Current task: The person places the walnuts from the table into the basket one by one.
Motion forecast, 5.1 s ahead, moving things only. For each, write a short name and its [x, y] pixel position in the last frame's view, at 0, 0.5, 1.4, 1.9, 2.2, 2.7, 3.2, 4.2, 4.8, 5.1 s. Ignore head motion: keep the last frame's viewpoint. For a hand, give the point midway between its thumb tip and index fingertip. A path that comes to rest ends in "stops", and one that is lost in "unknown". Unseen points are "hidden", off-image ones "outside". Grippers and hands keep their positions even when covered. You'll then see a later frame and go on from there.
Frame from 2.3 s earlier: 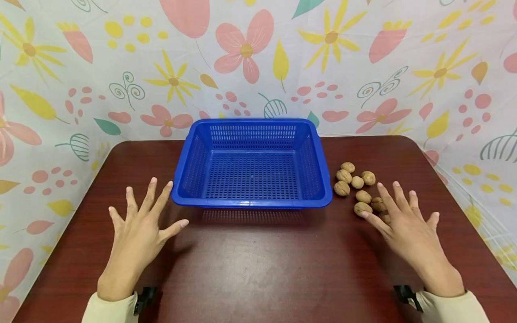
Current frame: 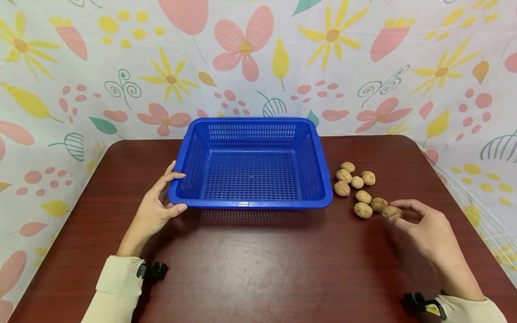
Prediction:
dark brown walnut: [392, 214] [364, 187] [252, 143] [224, 156] [214, 167] [210, 188] stops
right hand: [396, 211] [371, 186] [258, 145] [230, 158] [220, 168] [217, 188] [213, 188] [304, 143] [381, 171] [379, 172]

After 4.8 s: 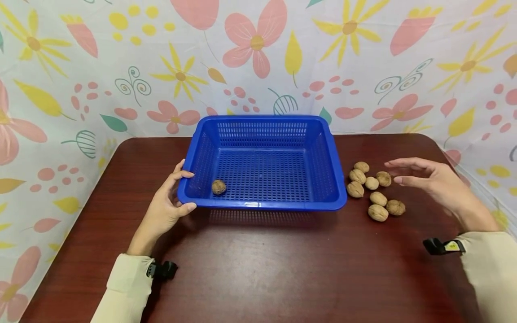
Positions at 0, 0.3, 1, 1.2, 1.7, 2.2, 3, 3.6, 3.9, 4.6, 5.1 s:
light mottled walnut: [384, 179] [384, 179] [383, 177] [383, 178] [384, 164] [360, 144] [280, 116] [238, 129] [228, 141] [221, 167] [220, 170]
right hand: [399, 172] [396, 173] [392, 177] [391, 177] [393, 162] [371, 143] [288, 112] [247, 126] [235, 138] [227, 164] [226, 168]

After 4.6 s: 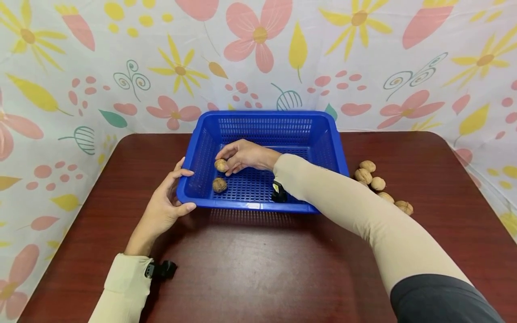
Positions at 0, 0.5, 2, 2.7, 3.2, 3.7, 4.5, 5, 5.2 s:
brown walnut: [404, 208] [404, 208] [404, 208] [404, 208] [403, 208] [409, 198] [345, 133] [275, 120] [259, 119]
right hand: [229, 162] [227, 166] [405, 151] [423, 204] [413, 207] [420, 196] [356, 129] [284, 116] [267, 116]

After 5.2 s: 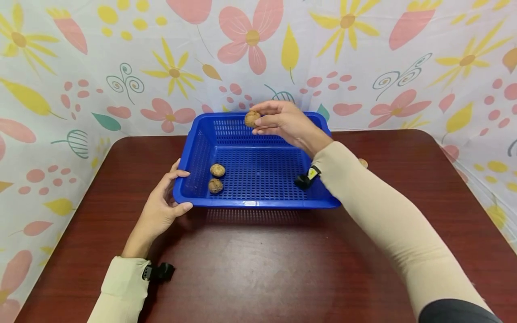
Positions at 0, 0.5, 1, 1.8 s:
brown walnut: [253, 119] [234, 127] [224, 142] [220, 151]
right hand: [261, 116] [242, 125] [231, 140] [227, 148]

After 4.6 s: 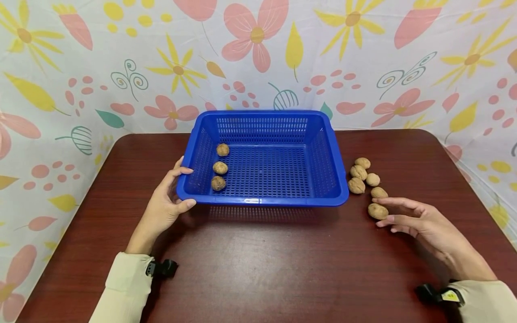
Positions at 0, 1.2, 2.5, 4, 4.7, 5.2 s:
large tan walnut: [378, 212] [379, 196] [273, 126] [238, 179] stops
right hand: [391, 209] [387, 195] [280, 124] [244, 178] [246, 177] [262, 146]

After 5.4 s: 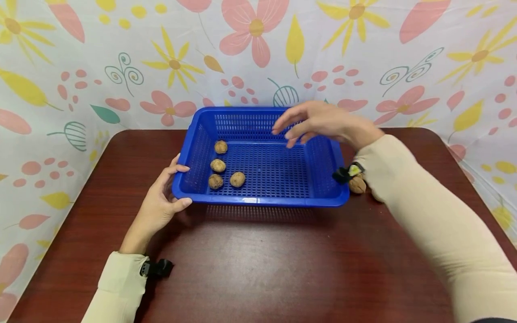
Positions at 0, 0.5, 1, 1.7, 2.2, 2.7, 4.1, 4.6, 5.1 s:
smooth oval tan walnut: hidden [380, 194] [380, 194] [380, 200] [380, 201] [382, 189] [254, 123] [243, 146] [240, 159]
right hand: [288, 133] [363, 144] [402, 183] [388, 199] [386, 200] [389, 186] [261, 120] [250, 143] [246, 158]

